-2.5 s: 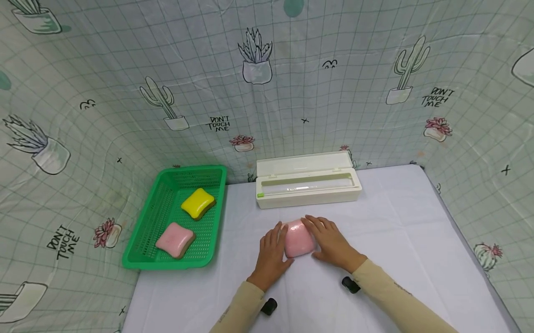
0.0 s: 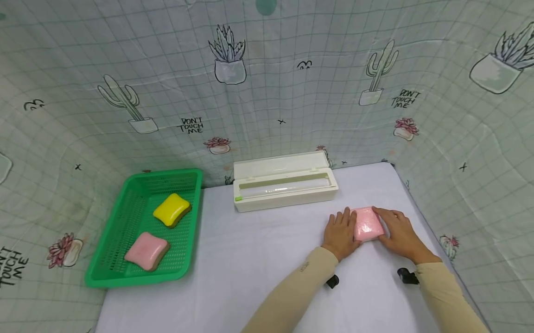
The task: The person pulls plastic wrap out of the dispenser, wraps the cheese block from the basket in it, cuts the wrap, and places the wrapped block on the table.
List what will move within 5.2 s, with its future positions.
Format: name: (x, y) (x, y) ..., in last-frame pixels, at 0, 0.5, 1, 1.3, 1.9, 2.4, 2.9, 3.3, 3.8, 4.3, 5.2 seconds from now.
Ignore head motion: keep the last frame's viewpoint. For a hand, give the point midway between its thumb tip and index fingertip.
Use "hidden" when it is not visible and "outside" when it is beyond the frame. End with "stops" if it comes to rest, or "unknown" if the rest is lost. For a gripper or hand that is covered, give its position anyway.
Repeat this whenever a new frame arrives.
left hand: (358, 225) (359, 225) (348, 228) (320, 225) (276, 206) (260, 196) (257, 194) (257, 193) (254, 190) (250, 190) (244, 181)
right hand: (376, 220) (376, 221) (377, 223) (378, 220) (346, 202) (321, 189) (316, 188) (316, 186) (317, 181) (320, 181) (325, 169)

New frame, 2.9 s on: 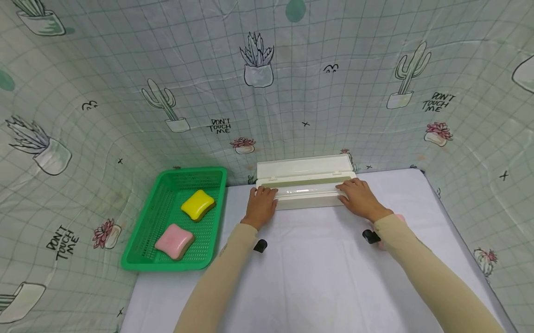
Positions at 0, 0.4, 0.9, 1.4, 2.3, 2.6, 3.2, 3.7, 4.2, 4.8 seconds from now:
clear plastic wrap sheet: (308, 191) (307, 190) (306, 189) (305, 190) (306, 184) (306, 182) (306, 177) (306, 173) (306, 169) (306, 163)
left hand: (279, 195) (278, 193) (276, 191) (272, 190) (266, 181) (265, 178) (262, 169) (260, 161) (257, 152) (254, 141)
right hand: (338, 191) (339, 189) (339, 185) (343, 184) (349, 173) (349, 169) (351, 160) (353, 152) (355, 142) (358, 130)

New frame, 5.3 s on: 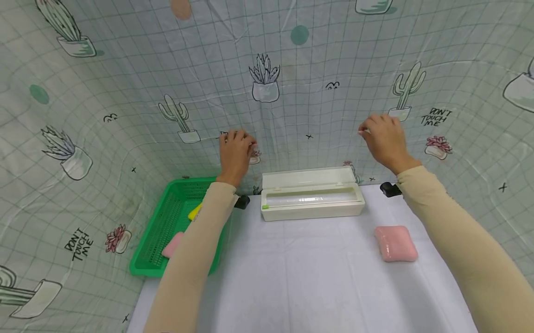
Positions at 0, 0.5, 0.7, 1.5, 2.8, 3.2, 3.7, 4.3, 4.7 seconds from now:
clear plastic wrap sheet: (310, 168) (309, 164) (309, 162) (309, 156) (311, 164) (312, 198) (317, 237) (321, 259) (321, 260)
left hand: (258, 143) (256, 135) (254, 132) (252, 121) (246, 146) (252, 204) (269, 278) (275, 318) (277, 323)
right hand: (361, 132) (363, 121) (364, 118) (368, 105) (380, 133) (379, 196) (384, 269) (395, 316) (392, 319)

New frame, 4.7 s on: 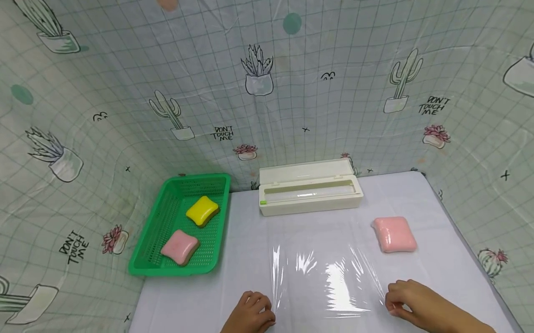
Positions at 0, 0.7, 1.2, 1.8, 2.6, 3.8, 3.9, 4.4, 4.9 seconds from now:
left hand: (277, 318) (279, 323) (277, 323) (238, 264) (201, 230) (191, 249) (191, 249) (189, 245) (184, 238)
right hand: (391, 311) (379, 315) stops

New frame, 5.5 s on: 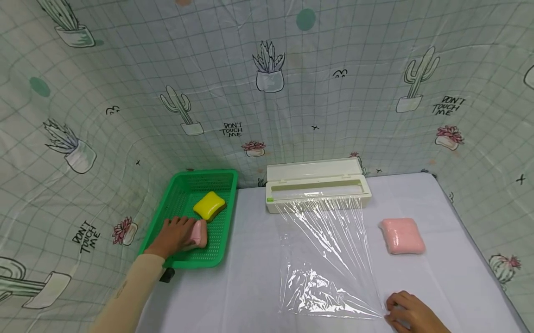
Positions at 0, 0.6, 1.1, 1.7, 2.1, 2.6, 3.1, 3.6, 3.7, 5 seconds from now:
pink cheese block: (196, 235) (203, 229) (204, 221) (214, 209) (231, 207) (264, 217) (295, 241) (318, 261) (320, 264) (331, 279)
left hand: (198, 229) (203, 226) (203, 218) (211, 208) (228, 206) (263, 217) (293, 239) (315, 257) (317, 260) (331, 274)

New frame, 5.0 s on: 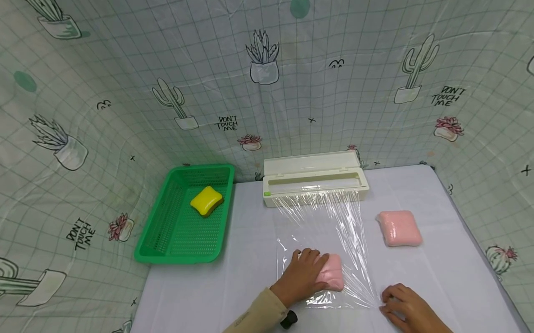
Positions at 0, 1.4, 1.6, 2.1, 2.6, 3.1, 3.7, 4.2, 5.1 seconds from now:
pink cheese block: (328, 272) (323, 266) (323, 266) (323, 266) (322, 265) (321, 264) (321, 262) (320, 254) (317, 240)
clear plastic wrap sheet: (323, 250) (320, 239) (320, 239) (319, 238) (319, 238) (318, 236) (317, 232) (316, 226) (317, 218)
left hand: (328, 268) (282, 270) (283, 267) (281, 262) (318, 281) (318, 278) (316, 267) (315, 257) (311, 231)
right hand: (381, 312) (375, 273) (376, 273) (378, 265) (335, 278) (331, 272) (330, 266) (329, 253) (327, 230)

